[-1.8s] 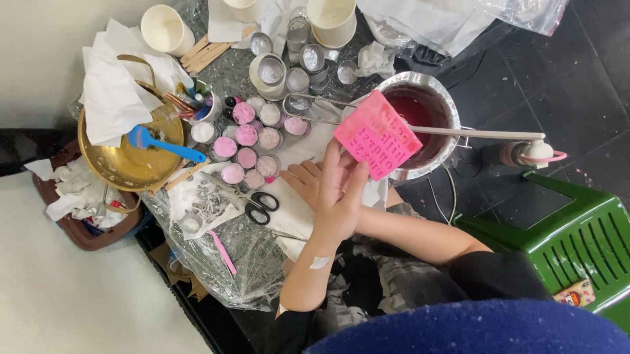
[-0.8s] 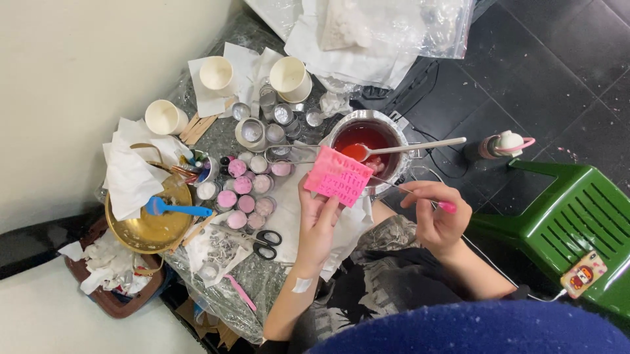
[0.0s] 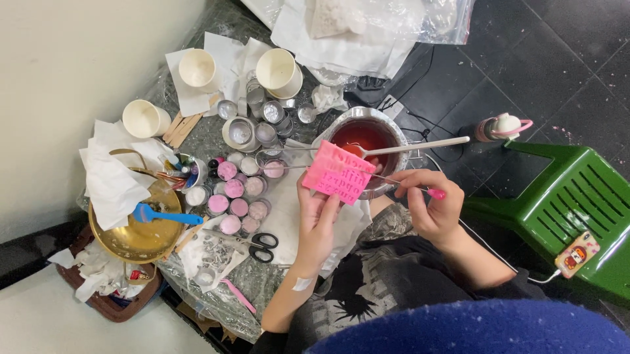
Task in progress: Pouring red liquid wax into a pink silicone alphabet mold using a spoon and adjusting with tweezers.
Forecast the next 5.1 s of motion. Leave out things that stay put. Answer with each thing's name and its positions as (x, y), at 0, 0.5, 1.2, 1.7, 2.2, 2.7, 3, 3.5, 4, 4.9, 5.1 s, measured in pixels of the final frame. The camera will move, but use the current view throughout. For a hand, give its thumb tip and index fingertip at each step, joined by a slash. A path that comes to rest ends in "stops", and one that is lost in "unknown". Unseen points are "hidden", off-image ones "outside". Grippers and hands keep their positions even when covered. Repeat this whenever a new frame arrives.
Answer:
pink silicone alphabet mold: (339, 172) (339, 172) (340, 175) (335, 174) (326, 173) (307, 173) (313, 171) (316, 170) (314, 171) (325, 169) (325, 170)
long white plastic spoon: (408, 147) (408, 147) (408, 147) (408, 147) (408, 147) (408, 147) (395, 147) (392, 138) (420, 148) (438, 156) (436, 160)
thin metal tool with pink end: (408, 185) (415, 179) (409, 191) (421, 179) (416, 174) (506, 163) (471, 126) (448, 113) (485, 122) (523, 134) (520, 136)
left hand: (336, 194)/(320, 167) (336, 194)/(321, 166) (336, 195)/(324, 168) (331, 196)/(316, 169) (324, 197)/(307, 169) (304, 195)/(286, 168) (307, 191)/(292, 165) (309, 192)/(295, 164) (310, 191)/(296, 163) (321, 193)/(304, 163) (321, 194)/(304, 164)
right hand: (413, 186)/(408, 182) (425, 181)/(422, 174) (415, 191)/(406, 190) (435, 180)/(432, 177) (428, 176)/(426, 171) (539, 174)/(516, 169) (453, 143)/(472, 141) (434, 125)/(451, 129) (480, 133)/(485, 138) (519, 153)/(522, 151) (518, 154)/(520, 154)

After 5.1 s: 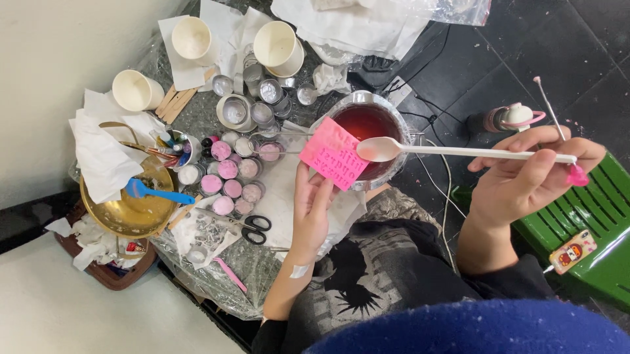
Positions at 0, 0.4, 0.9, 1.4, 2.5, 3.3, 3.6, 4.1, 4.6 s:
long white plastic spoon: (463, 151) (456, 147) (446, 157) (442, 166) (440, 175) (453, 152) (426, 143) (446, 137) (468, 150)
thin metal tool with pink end: (558, 128) (552, 121) (555, 131) (561, 148) (565, 168) (564, 136) (502, 125) (528, 113) (569, 123)
left hand: (330, 179)/(312, 145) (330, 176)/(318, 145) (334, 177)/(325, 147) (333, 177)/(324, 146) (330, 177)/(324, 149) (332, 178)/(315, 157) (331, 177)/(314, 156) (330, 177)/(314, 155) (335, 175)/(317, 152)
right hand: (553, 148)/(555, 147) (548, 143)/(547, 143) (546, 158)/(548, 150) (535, 181)/(549, 169) (541, 199)/(555, 173) (548, 161)/(554, 152) (485, 144)/(500, 142) (519, 126)/(523, 131) (561, 148)/(562, 140)

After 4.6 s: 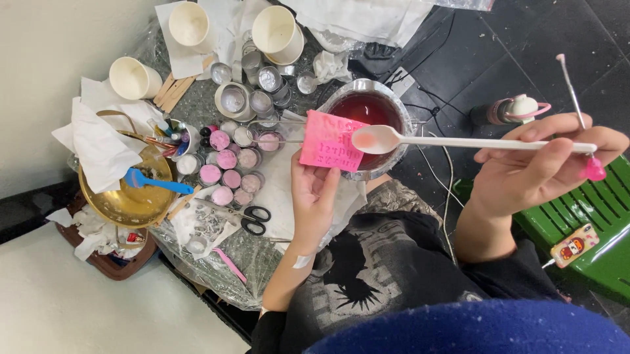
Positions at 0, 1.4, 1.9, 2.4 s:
long white plastic spoon: (471, 143) (463, 158) (471, 161) (466, 167)
thin metal tool with pink end: (579, 114) (576, 141) (590, 150) (583, 159)
right hand: (569, 140)/(572, 132) (551, 172)/(563, 155) (561, 178)/(629, 169) (557, 185)/(572, 161)

